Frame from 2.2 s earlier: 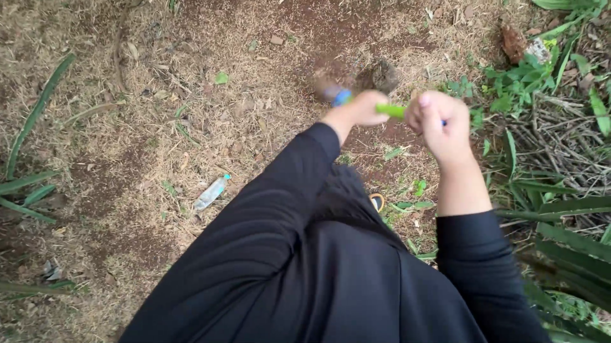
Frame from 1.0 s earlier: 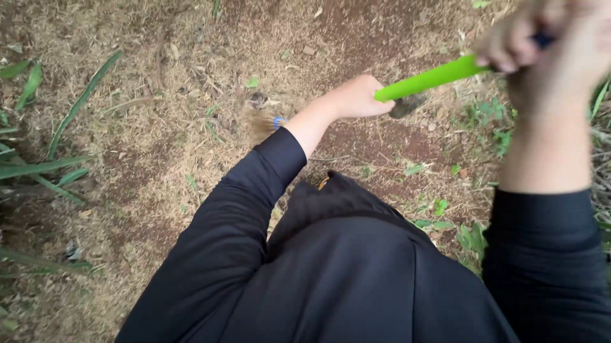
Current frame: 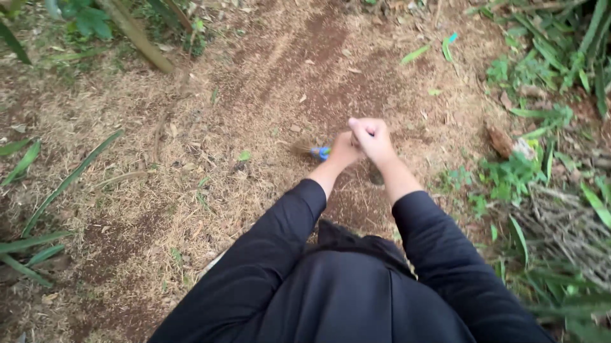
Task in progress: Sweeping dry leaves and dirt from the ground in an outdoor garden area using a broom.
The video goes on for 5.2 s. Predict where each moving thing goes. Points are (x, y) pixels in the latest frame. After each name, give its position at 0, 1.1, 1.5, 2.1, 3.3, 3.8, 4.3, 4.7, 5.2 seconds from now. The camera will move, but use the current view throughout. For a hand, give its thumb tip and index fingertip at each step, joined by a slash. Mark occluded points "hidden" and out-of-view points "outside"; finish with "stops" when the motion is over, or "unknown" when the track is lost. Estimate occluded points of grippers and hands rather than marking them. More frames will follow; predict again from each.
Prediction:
broom with green handle: (339, 150) (388, 30) (401, 30) (516, 17) (587, 91) (549, 111) (557, 96) (573, 47) (566, 4)
left hand: (370, 143)/(370, 141) (391, 41)/(385, 44) (398, 46)/(395, 50) (512, 52)/(503, 46) (563, 119)/(555, 118) (522, 142)/(522, 142) (530, 122)/(529, 119) (551, 81)/(551, 70) (563, 23)/(564, 22)
right hand: (350, 117)/(358, 141) outside outside outside outside outside outside outside outside

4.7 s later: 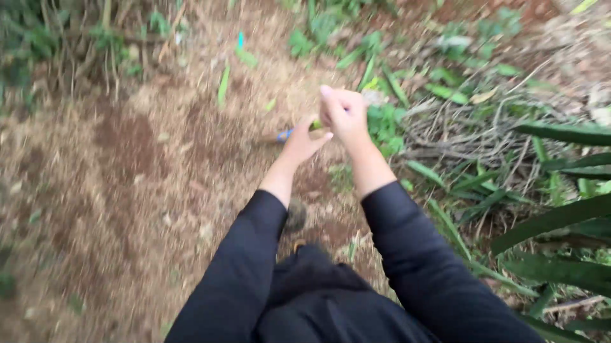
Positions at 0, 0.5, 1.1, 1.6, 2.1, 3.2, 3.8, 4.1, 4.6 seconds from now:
broom with green handle: (314, 126) (270, 93) (242, 89) (243, 60) (243, 65) (278, 9) outside outside outside
left hand: (329, 140)/(321, 122) (288, 87)/(289, 83) (258, 56)/(255, 65) (259, 24)/(252, 36) (258, 25)/(250, 39) outside outside (346, 21)/(338, 18) (323, 27)/(322, 32)
right hand: (321, 95)/(327, 129) (248, 35)/(260, 66) outside/(217, 25) outside outside outside outside outside outside

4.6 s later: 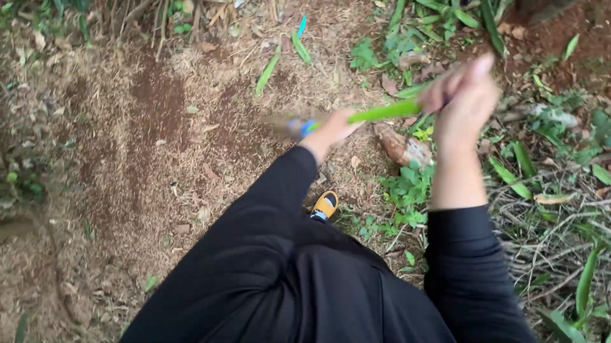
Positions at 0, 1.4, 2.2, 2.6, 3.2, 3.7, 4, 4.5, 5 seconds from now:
broom with green handle: (355, 118) (313, 96) (216, 184) (264, 212) (313, 240) (226, 238) (188, 227) (186, 235) (144, 196)
left hand: (362, 120)/(358, 124) (332, 102)/(331, 102) (255, 175)/(254, 175) (295, 208)/(292, 205) (321, 240)/(312, 244) (269, 217)/(268, 221) (218, 214)/(213, 222) (233, 219)/(229, 225) (201, 170)/(197, 176)
right hand: (481, 65)/(446, 99) (362, 58)/(361, 101) (220, 164)/(243, 200) (339, 294)/(335, 306) (435, 316)/(439, 318) (221, 321)/(238, 325) (229, 255)/(237, 266) (173, 262)/(181, 286) (73, 239)/(108, 247)

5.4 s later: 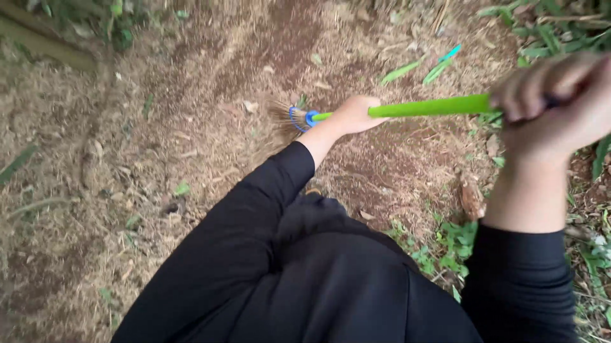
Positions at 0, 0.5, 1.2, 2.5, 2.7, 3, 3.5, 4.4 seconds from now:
broom with green handle: (374, 112) (482, 50) (441, 57) outside outside outside outside outside
left hand: (384, 121)/(374, 119) (490, 62)/(492, 49) (479, 45)/(479, 39) outside outside outside outside outside
right hand: outside/(563, 106) outside/(507, 32) outside/(534, 17) outside outside outside outside outside

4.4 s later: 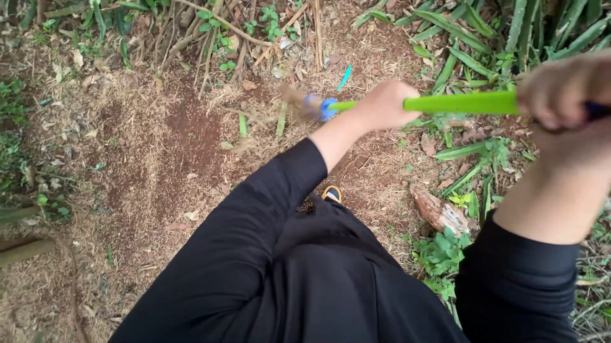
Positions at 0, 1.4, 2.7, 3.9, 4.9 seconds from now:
broom with green handle: (409, 105) (265, 186) (119, 278) outside (79, 145)
left hand: (415, 108)/(405, 116) (297, 167)/(293, 176) (165, 246)/(167, 245) (99, 317)/(105, 321) (128, 115)/(119, 100)
right hand: outside/(560, 114) (251, 188)/(274, 210) (32, 278)/(77, 288) outside (20, 139)/(54, 149)

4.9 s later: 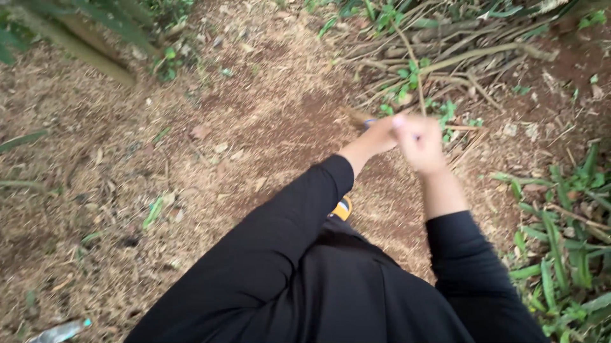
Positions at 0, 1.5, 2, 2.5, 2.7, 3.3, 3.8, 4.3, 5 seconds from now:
broom with green handle: (380, 129) (466, 87) (453, 80) (446, 76) (444, 74) (460, 69) (460, 79) (395, 101) (297, 109)
left hand: (415, 137)/(417, 120) (460, 95)/(450, 95) (447, 88)/(441, 84) (438, 82)/(433, 77) (435, 80)/(429, 76) (457, 75)/(449, 69) (459, 90)/(447, 91) (401, 114)/(391, 122) (310, 123)/(310, 124)
right hand: (405, 116)/(403, 137) (541, 29)/(524, 68) (517, 15)/(508, 57) (502, 6)/(497, 47) (495, 4)/(492, 44) outside/(511, 40) (547, 4)/(525, 46) (510, 33)/(487, 75) (353, 70)/(344, 107)

